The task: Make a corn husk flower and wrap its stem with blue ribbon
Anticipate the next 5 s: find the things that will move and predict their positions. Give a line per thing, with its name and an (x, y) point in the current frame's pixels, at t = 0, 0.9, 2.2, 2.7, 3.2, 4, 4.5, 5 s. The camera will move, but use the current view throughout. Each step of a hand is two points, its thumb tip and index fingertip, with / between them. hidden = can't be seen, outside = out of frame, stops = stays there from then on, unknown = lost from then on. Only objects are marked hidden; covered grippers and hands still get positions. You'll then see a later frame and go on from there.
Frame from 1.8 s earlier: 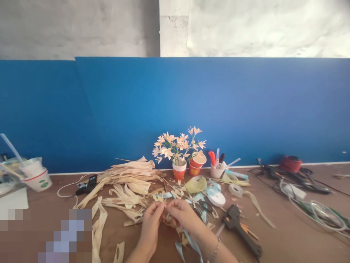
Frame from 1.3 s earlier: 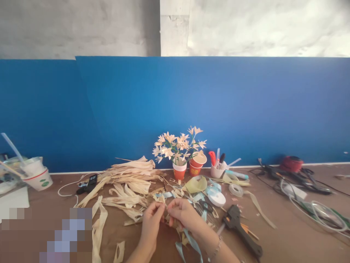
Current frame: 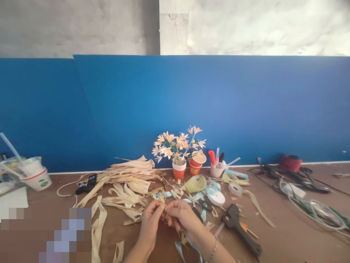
corn husk flower with thin stem: (165, 209) (163, 207) (170, 204) (172, 199) (172, 200) (170, 207) (171, 204) (171, 204)
black hot glue gun: (236, 222) (236, 222) (236, 222) (236, 222) hidden hidden (187, 213) (187, 213)
left hand: (165, 204)/(165, 213) (162, 201)/(162, 207) (171, 205)/(171, 211) (171, 204)/(171, 206) (173, 205)/(172, 210) (169, 206)/(170, 210) stops
right hand: (166, 210)/(166, 215) (161, 211)/(165, 214) (169, 201)/(170, 206) (171, 198)/(170, 204) (213, 212)/(210, 207) unknown

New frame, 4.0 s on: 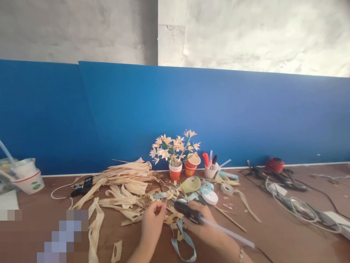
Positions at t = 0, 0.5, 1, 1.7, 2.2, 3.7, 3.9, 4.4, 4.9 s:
corn husk flower with thin stem: (167, 207) (167, 204) (167, 204) (167, 204) (167, 205) (170, 195) (170, 196) (157, 193) (153, 193)
black hot glue gun: hidden (182, 212) (183, 212) (182, 212) (182, 214) (190, 205) (188, 208) (222, 210) (230, 219)
left hand: (166, 206)/(167, 210) (166, 206)/(167, 211) (166, 207)/(167, 211) (165, 207)/(167, 211) (165, 207)/(167, 211) (166, 202)/(167, 199) (169, 206)/(168, 205) (159, 197)/(159, 199) (154, 197)/(155, 200)

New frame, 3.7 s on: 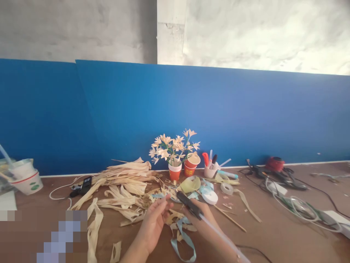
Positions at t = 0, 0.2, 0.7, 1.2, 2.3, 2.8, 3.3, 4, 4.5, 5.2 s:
corn husk flower with thin stem: (170, 195) (170, 196) (156, 193) (153, 192) (157, 191) (158, 193) (159, 192) (161, 194) (164, 194) (165, 195)
black hot glue gun: (190, 205) (187, 208) (222, 209) (230, 219) stops
light blue ribbon: (158, 196) (158, 196) (158, 196) (158, 196) (161, 196) (163, 195) (165, 195) (163, 197) (162, 199) (163, 201)
left hand: (166, 202)/(167, 199) (169, 206)/(168, 205) (158, 196)/(159, 198) (154, 197)/(155, 200) (158, 196)/(160, 199) (159, 198)/(160, 198) (161, 198)/(162, 198) (162, 199)/(163, 203) (164, 202)/(164, 206) (163, 204)/(165, 208)
right hand: (185, 208)/(184, 210) (182, 212)/(181, 213) (227, 217)/(224, 211) (192, 218)/(188, 223) (167, 200)/(165, 202) (170, 201)/(167, 200) (169, 200)/(167, 197) (163, 197)/(167, 201) (161, 198)/(167, 202) (163, 200)/(167, 199)

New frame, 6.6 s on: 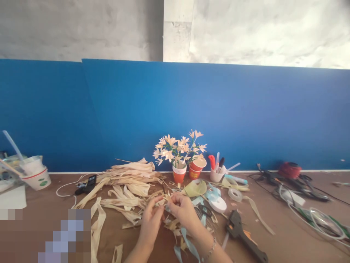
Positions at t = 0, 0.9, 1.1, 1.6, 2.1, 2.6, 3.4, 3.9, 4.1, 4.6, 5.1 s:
corn husk flower with thin stem: (166, 199) (162, 200) (161, 199) (161, 200) (161, 198) (161, 197) (163, 210) (164, 206) stops
light blue ribbon: (166, 207) (165, 206) (165, 207) (165, 209) (164, 205) (164, 208) (166, 215) (169, 208) (168, 209) (170, 211) (169, 206)
left hand: (165, 205)/(164, 198) (167, 204)/(165, 206) (167, 203)/(166, 208) (166, 204)/(166, 209) (166, 206)/(163, 206) (165, 202)/(163, 206) (164, 209)/(163, 211) (170, 210)/(168, 198) (173, 208)/(169, 202) (169, 205)/(168, 206) (170, 206)/(170, 202)
right hand: (169, 204)/(172, 210) (167, 206)/(169, 207) (165, 205)/(168, 206) (167, 207)/(168, 211) (167, 207)/(168, 209) (166, 203)/(166, 208) (175, 212)/(162, 208) (176, 205)/(172, 205) (174, 205)/(171, 205) (174, 205)/(170, 204) (173, 212)/(171, 212)

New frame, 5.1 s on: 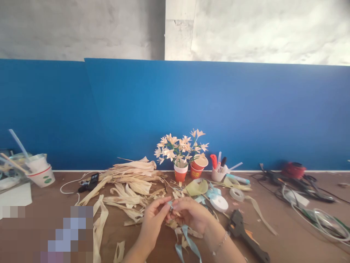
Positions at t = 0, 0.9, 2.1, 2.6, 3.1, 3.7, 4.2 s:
left hand: (171, 204)/(171, 200) (171, 203)/(170, 196) (169, 201)/(167, 210) (170, 205)/(170, 202) (168, 201)/(167, 207) (169, 203)/(166, 209) (169, 205)/(164, 210)
right hand: (174, 210)/(172, 211) (176, 206)/(170, 198) (173, 205)/(171, 204) (173, 208)/(172, 211) (174, 209)/(170, 203) (172, 201)/(170, 202) (173, 205)/(166, 200)

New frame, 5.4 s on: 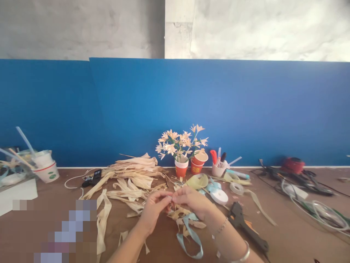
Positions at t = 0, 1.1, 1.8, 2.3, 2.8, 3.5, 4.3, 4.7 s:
right hand: (172, 201)/(173, 206) (175, 197)/(172, 197) (175, 202)/(174, 206) (175, 199)/(172, 198) (174, 201)/(174, 206) (175, 197)/(172, 201) (176, 199)/(173, 199) (174, 199)/(172, 202)

